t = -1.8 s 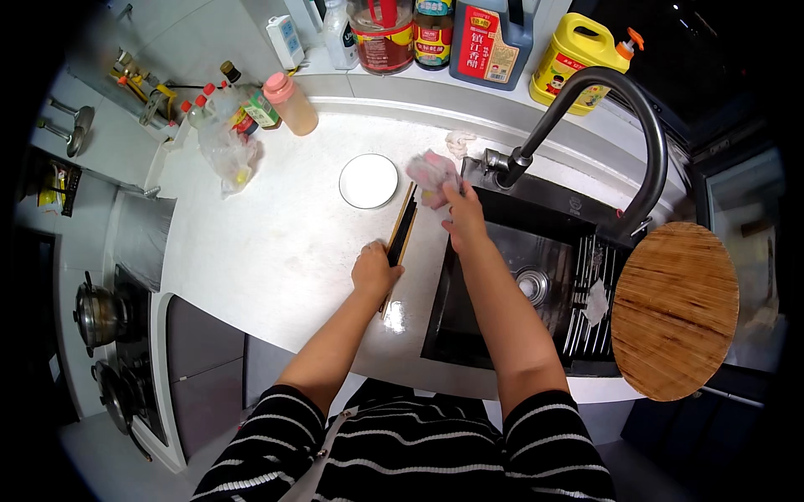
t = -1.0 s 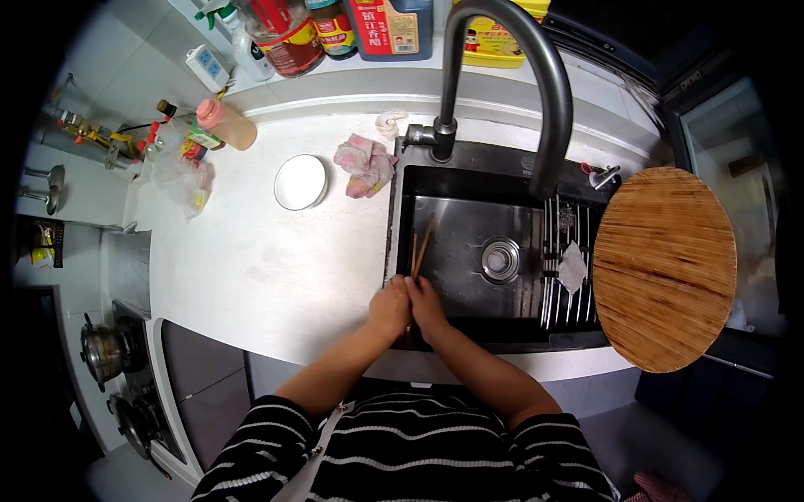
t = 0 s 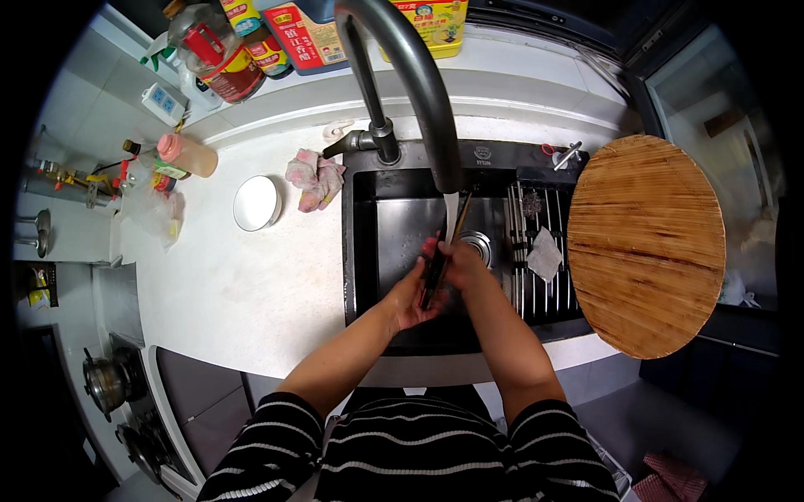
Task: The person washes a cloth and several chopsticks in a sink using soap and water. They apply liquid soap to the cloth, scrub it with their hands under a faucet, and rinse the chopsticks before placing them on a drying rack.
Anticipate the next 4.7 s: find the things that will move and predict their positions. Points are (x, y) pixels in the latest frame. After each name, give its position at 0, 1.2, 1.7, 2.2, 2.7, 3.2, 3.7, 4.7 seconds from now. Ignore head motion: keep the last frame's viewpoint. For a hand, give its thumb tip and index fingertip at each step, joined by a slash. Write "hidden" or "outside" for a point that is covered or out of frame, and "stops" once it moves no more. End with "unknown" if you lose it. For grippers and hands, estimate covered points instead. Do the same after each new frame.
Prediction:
bunch of chopsticks: (443, 254) (440, 270) (439, 272) (439, 269) (431, 259) (442, 270) (435, 254) (441, 258)
left hand: (423, 257)/(442, 284) (432, 288)/(429, 315) (431, 296)/(425, 318) (423, 291)/(422, 312) (426, 278)/(422, 301) (420, 296)/(426, 300) (423, 263)/(424, 283) (405, 251)/(406, 261)
right hand: (438, 243)/(436, 236) (450, 225)/(445, 238) (463, 216)/(454, 232) (464, 213)/(449, 223) (442, 227)/(428, 239) (482, 187)/(469, 219) (436, 226)/(428, 229) (428, 256)/(427, 258)

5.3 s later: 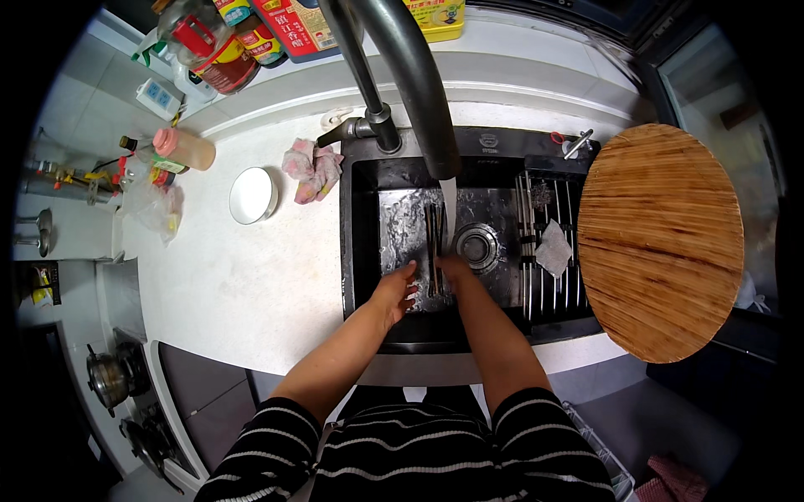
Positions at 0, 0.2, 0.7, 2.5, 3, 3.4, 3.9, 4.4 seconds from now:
left hand: (413, 262)/(413, 268) (419, 247)/(426, 254) (445, 228)/(454, 229) (473, 276)/(489, 266) (430, 291)/(423, 276) (446, 324)/(469, 306) (447, 288)/(449, 271) (450, 305)/(446, 277)
right hand: (432, 262)/(437, 259) (443, 236)/(439, 243) (438, 219)/(434, 228) (525, 272)/(506, 270) (491, 304)/(506, 309) (455, 365)/(455, 313) (439, 365)/(448, 345) (458, 351)/(468, 313)

